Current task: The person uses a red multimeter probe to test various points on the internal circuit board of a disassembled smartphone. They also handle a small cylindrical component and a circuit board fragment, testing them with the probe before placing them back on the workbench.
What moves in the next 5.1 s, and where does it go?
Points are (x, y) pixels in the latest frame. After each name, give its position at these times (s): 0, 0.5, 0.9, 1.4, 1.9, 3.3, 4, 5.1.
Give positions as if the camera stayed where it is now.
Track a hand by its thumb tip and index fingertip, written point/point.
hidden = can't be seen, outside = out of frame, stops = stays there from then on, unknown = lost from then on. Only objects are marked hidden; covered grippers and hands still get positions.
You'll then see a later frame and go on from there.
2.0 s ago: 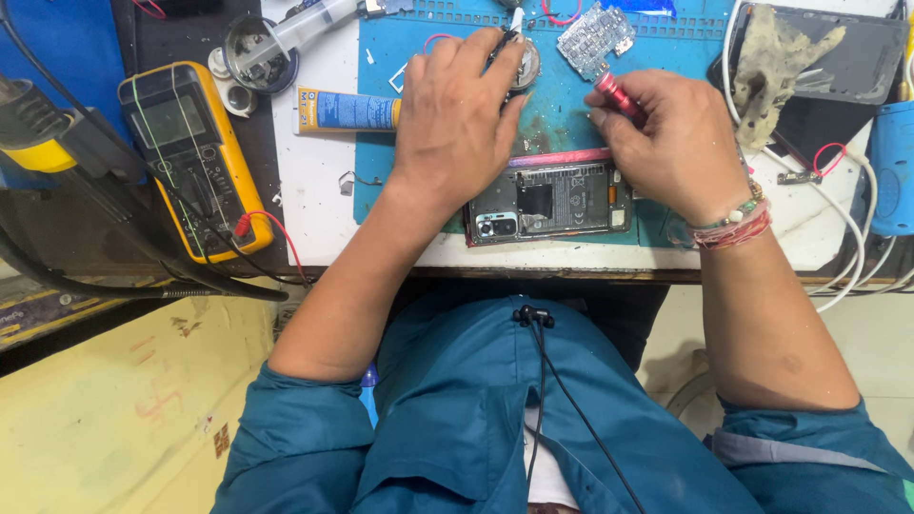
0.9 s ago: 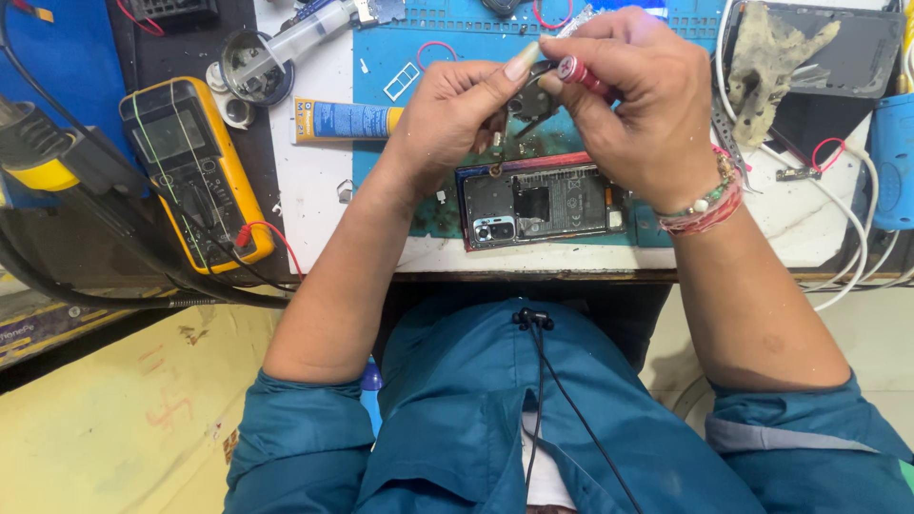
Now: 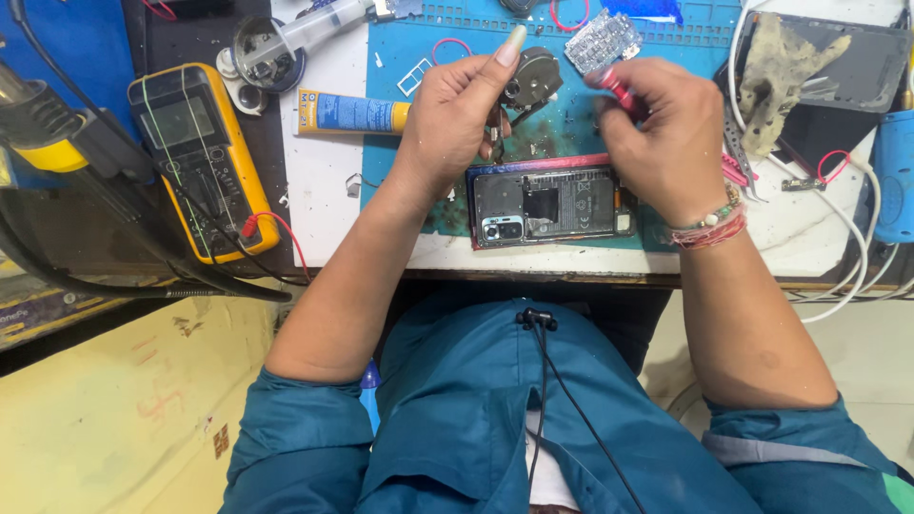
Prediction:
red precision screwdriver: (620, 91) (619, 84) (583, 92) (601, 83) (617, 75) (657, 57) (609, 75) (501, 200)
round metal magnet component: (533, 79) (532, 84) (529, 97) (483, 56) (481, 40) (466, 71) stops
left hand: (510, 49)/(526, 99) (521, 62)/(539, 60) (518, 63)/(536, 87) (496, 73)/(478, 37) (493, 46)/(488, 17) (490, 146)/(473, 108) (498, 186)/(487, 158) (482, 197)/(473, 186)
right hand: (607, 101)/(602, 87) (560, 83)/(585, 52) (566, 72)/(574, 61) (584, 91)/(577, 82) (588, 75)/(596, 61) (645, 59)/(696, 13) (599, 74)/(645, 41) (510, 206)/(524, 192)

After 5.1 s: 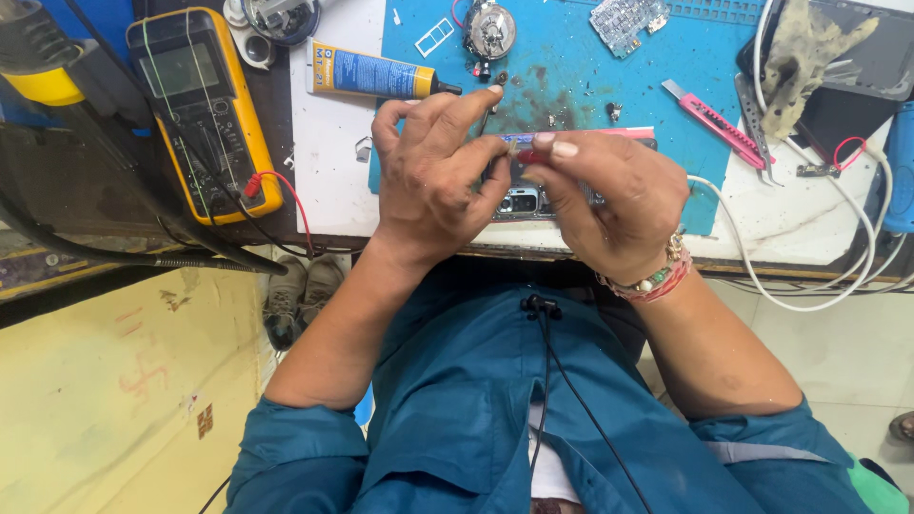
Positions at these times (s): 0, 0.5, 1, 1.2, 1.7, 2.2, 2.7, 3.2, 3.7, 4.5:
red precision screwdriver: (534, 156) (538, 173) (515, 178) (495, 175) hidden hidden hidden (679, 131) (706, 88) (655, 74)
disassembled smartphone: (571, 178) (571, 178) (571, 178) (571, 178) (571, 178) (571, 178) (571, 178) (571, 178) (571, 178) (601, 168)
left hand: (505, 159)/(497, 148) (530, 226)/(488, 127) (529, 229)/(484, 115) (528, 229)/(482, 116) (522, 227)/(484, 118) (510, 226)/(484, 115) (519, 216)/(487, 115) (503, 225)/(491, 188) (523, 225)/(501, 124) (561, 213)/(522, 110)
right hand: (540, 165)/(563, 144) (540, 181)/(542, 137) (523, 183)/(513, 149) (510, 189)/(499, 160) (518, 200)/(522, 182) (529, 210)/(531, 195) (500, 199)/(509, 180) (683, 126)/(707, 119) (691, 85)/(752, 62) (644, 78)/(699, 46)

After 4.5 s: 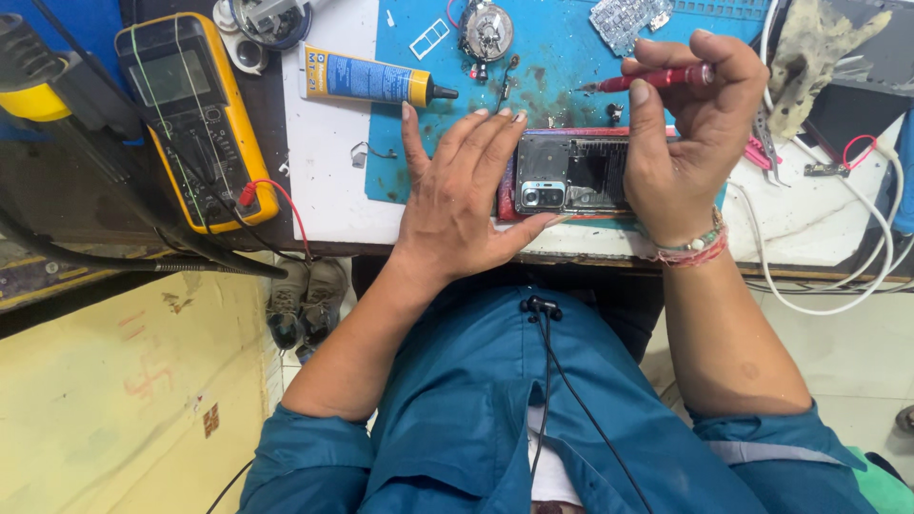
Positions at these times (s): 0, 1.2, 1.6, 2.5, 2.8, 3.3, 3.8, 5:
red precision screwdriver: (650, 80) (651, 146) (628, 137) (600, 145) (591, 147) (679, 119) (774, 174) (710, 214)
left hand: (555, 220)/(515, 116) (558, 158)/(555, 145) (574, 226)/(535, 89) (560, 230)/(516, 100) (561, 231)/(516, 100) (563, 231)/(520, 102) (552, 231)/(519, 116) (546, 226)/(506, 113)
right hand: (639, 84)/(695, 52) (641, 149)/(710, 112) (629, 139)/(658, 98) (594, 155)/(635, 145) (598, 148)/(641, 138) (679, 120)/(753, 88) (781, 186)/(861, 169) (705, 219)/(764, 202)

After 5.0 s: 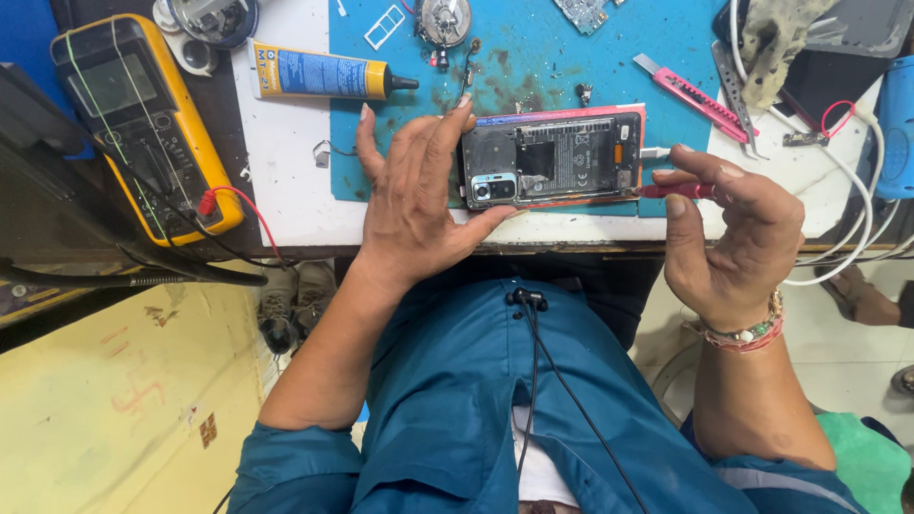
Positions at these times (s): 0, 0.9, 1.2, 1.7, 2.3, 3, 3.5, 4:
red precision screwdriver: (678, 190) (649, 205) (646, 207) (648, 206) (652, 190) (655, 87) (547, 36) (494, 5)
disassembled smartphone: (551, 160) (551, 161) (550, 162) (552, 163) (554, 163) (572, 160) stops
left hand: (517, 215)/(460, 101) (518, 216)/(460, 100) (515, 218)/(455, 98) (518, 221)/(454, 100) (519, 219)/(458, 96) (529, 199)/(482, 101) (436, 84)/(416, 25) (429, 80)/(385, 14)
right hand: (674, 196)/(730, 174) (664, 221)/(709, 225) (661, 229)/(709, 228) (642, 233)/(673, 226) (666, 203)/(703, 202) (648, 98)/(693, 55) (528, 44)/(529, 24) (481, 32)/outside

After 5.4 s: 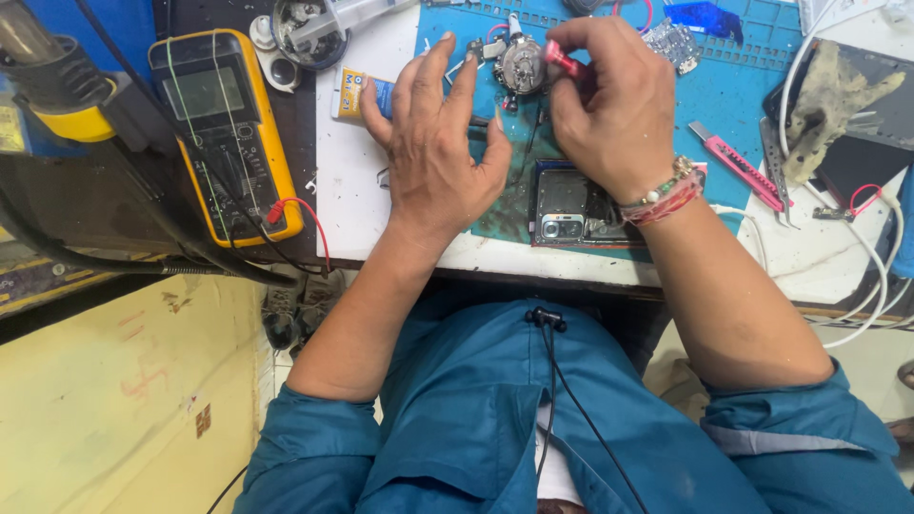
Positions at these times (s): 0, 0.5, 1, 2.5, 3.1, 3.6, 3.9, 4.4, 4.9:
red precision screwdriver: (563, 61) (520, 116) (651, 111) (740, 158) (713, 161) (711, 161) (718, 156) (687, 173) (613, 110)
round metal magnet component: (521, 66) (521, 66) (521, 66) (534, 42) (584, 88) (605, 118) (609, 123) (612, 166) (546, 52)
left hand: (497, 126)/(470, 62) (499, 128)/(471, 64) (500, 131)/(476, 65) (528, 9)/(520, 25) (579, 53)/(569, 90) (596, 93)/(606, 90) (599, 100)/(610, 93) (614, 153)/(615, 144) (538, 39)/(532, 17)
right hand: (555, 67)/(556, 45) (529, 116)/(522, 86) (655, 118)/(643, 104) (730, 156)/(800, 128) (676, 153)/(691, 130) (650, 151)/(674, 135) (652, 139)/(679, 124) (631, 157)/(654, 140) (606, 124)/(610, 111)

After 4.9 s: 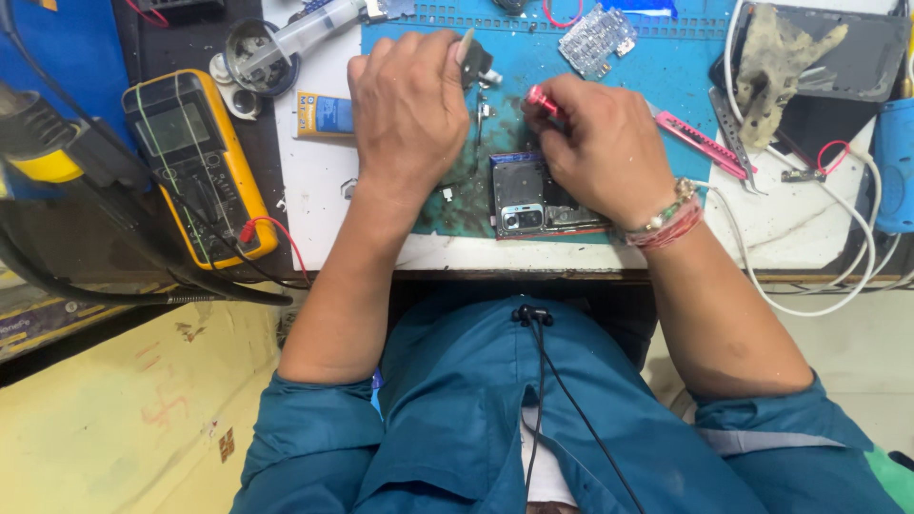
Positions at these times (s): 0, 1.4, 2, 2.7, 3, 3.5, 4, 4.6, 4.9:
red precision screwdriver: (546, 106) (580, 140) (574, 141) (580, 158) (568, 164) (541, 178) hidden hidden hidden
round metal magnet component: (473, 60) (442, 53) stops
left hand: (460, 49)/(454, 29) (505, 178)/(498, 162) (505, 177)/(499, 162) (551, 242)/(500, 123) (554, 251)/(508, 123) stops
right hand: (542, 120)/(543, 106) (579, 141)/(633, 104) (574, 140)/(630, 106) (579, 160)/(605, 110) (568, 165)/(577, 130) (536, 190)/(562, 171) (540, 186)/(592, 178) (542, 182)/(592, 178) (530, 180)/(579, 169)

